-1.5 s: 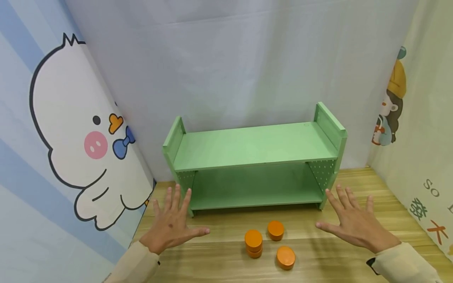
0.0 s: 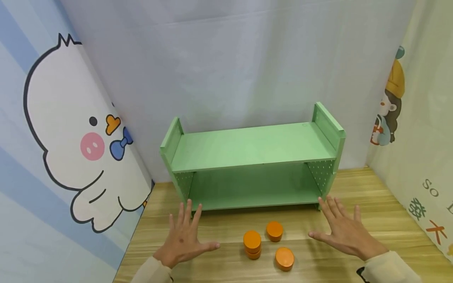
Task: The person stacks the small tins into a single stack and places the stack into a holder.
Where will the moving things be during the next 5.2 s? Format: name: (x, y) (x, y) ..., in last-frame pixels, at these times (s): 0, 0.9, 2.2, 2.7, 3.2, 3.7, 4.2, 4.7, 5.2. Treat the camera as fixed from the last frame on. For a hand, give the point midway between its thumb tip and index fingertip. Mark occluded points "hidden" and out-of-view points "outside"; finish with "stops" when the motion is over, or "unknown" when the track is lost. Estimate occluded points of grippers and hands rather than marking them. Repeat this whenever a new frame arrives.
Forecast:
left hand: (209, 217) (215, 221) (225, 225) (229, 227) (234, 228) (237, 232) (242, 233) (244, 234) (247, 236)
right hand: (307, 209) (303, 214) (297, 221) (294, 226) (290, 232) (286, 236) (282, 241) (280, 245) (279, 249)

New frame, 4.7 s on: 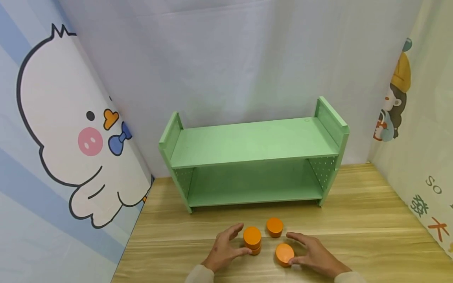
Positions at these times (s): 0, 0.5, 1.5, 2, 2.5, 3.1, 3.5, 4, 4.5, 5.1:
small orange tin: (285, 255) (285, 255) (283, 253) (281, 247) (279, 243) (276, 239) (275, 237) (272, 234) (269, 232) (266, 232)
right hand: (280, 241) (279, 245) (277, 242) (275, 238) (273, 234) (269, 232) (269, 229) (266, 227) (263, 224) (260, 224)

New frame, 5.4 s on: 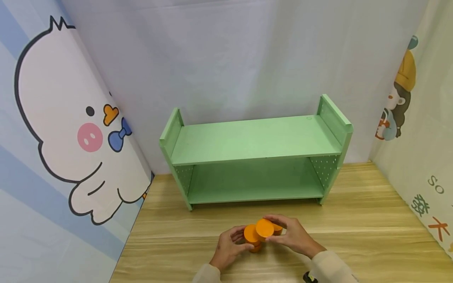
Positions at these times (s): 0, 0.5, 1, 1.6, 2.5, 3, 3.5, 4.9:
small orange tin: (264, 230) (260, 230) (256, 230) stops
right hand: (259, 222) (255, 222) (251, 222) (248, 222) (249, 221) (254, 218) (258, 216) (267, 215)

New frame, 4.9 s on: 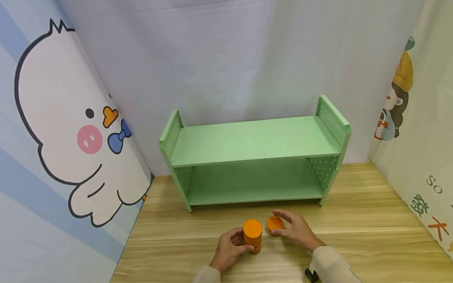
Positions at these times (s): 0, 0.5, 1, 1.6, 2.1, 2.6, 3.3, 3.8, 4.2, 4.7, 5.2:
small orange tin: (275, 225) (275, 225) (275, 225) (275, 226) (275, 225) (274, 225) (273, 222) (271, 220) (271, 220) stops

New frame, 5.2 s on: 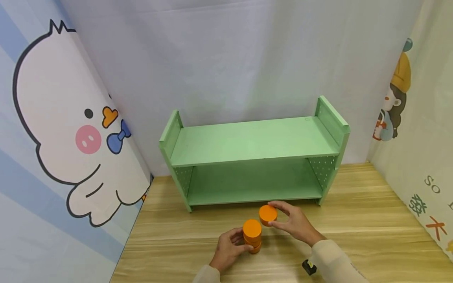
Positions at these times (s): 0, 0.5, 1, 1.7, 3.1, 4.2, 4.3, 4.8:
small orange tin: (268, 215) (267, 214) (266, 213) (264, 212) (257, 218) (254, 220) stops

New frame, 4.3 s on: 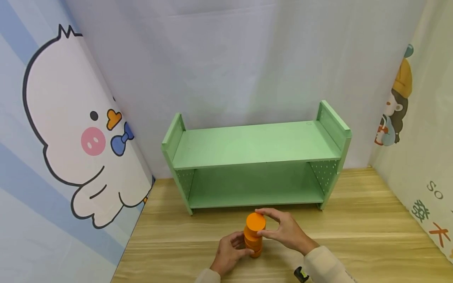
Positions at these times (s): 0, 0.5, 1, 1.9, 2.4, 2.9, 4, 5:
right hand: (251, 217) (251, 218) (249, 219) (255, 223) (254, 233) (251, 235) (250, 236) (253, 233)

